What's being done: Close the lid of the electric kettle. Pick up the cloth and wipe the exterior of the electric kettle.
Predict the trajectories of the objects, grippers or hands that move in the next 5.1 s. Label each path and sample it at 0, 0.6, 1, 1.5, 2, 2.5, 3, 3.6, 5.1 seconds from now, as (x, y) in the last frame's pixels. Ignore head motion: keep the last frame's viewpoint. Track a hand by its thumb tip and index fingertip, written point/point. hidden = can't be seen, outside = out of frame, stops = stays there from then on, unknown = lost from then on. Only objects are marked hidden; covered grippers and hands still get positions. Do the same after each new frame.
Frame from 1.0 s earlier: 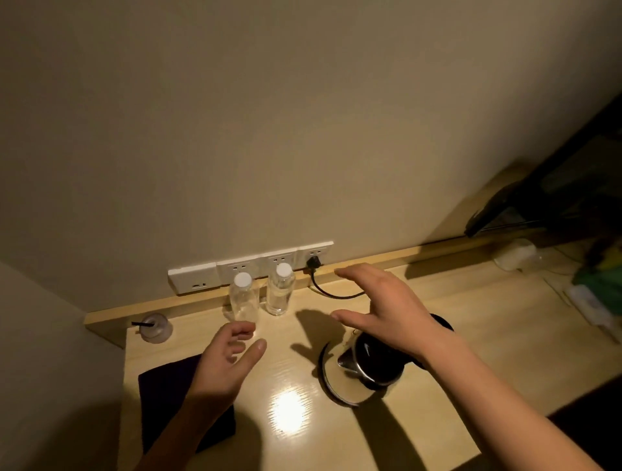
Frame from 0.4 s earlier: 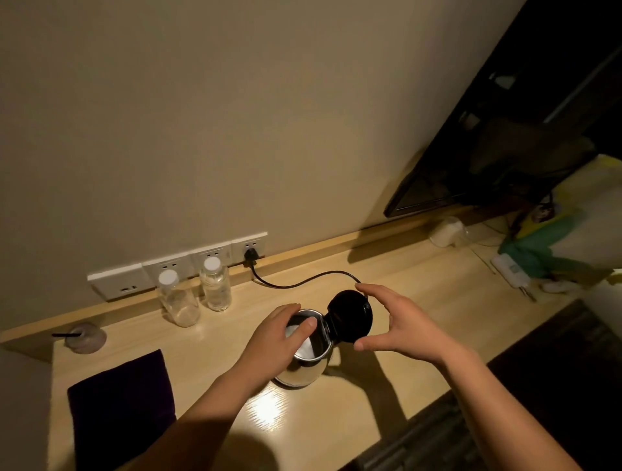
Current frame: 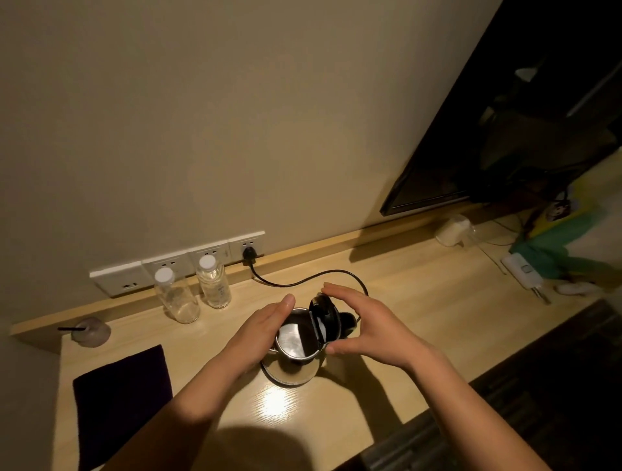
purple cloth: (122, 400) (122, 400) (122, 400) (122, 400) (122, 400) (134, 398) (122, 398) (173, 346) (285, 300)
left hand: (292, 292)/(307, 309) (288, 328)/(283, 311) (287, 327)/(281, 310) (206, 328)/(209, 327) (61, 406)/(66, 419) (102, 402)/(85, 415) (100, 398)/(95, 409) (152, 330)/(180, 324) (284, 293)/(292, 304)
right hand: (326, 349)/(321, 287) (293, 364)/(292, 302) (293, 365)/(294, 303) (226, 336)/(228, 303) (152, 364)/(158, 367) (151, 374)/(165, 379) (139, 378)/(143, 375) (191, 316)/(184, 312) (289, 359)/(301, 304)

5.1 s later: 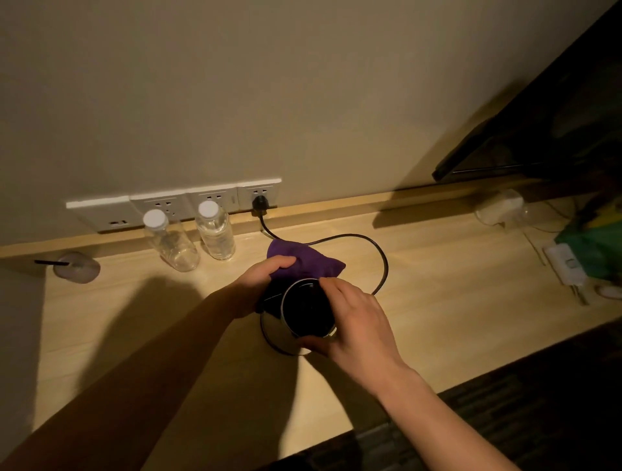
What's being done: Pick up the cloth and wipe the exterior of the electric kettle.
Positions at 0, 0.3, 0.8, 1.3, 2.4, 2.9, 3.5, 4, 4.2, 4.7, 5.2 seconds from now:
purple cloth: (296, 266) (280, 269) (262, 272) (268, 281) (259, 299) (252, 318) (197, 353) (125, 353) (114, 337) stops
left hand: (297, 258)/(304, 271) (275, 260)/(293, 268) (264, 266)/(287, 266) (268, 276)/(289, 280) (270, 299)/(282, 290) (270, 321)/(296, 321) (176, 332)/(208, 321) (106, 338)/(128, 325) (81, 328)/(92, 316) (86, 323)/(64, 311) (116, 335)/(101, 300)
right hand: (295, 339)/(316, 277) (292, 330)/(319, 277) (289, 327)/(318, 294) (297, 311)/(317, 294) (299, 300)/(321, 298) (298, 303)/(313, 300) (239, 308)/(254, 273) (159, 311)/(164, 323) (145, 304)/(149, 312) (137, 309)/(146, 305) (113, 344)/(125, 292)

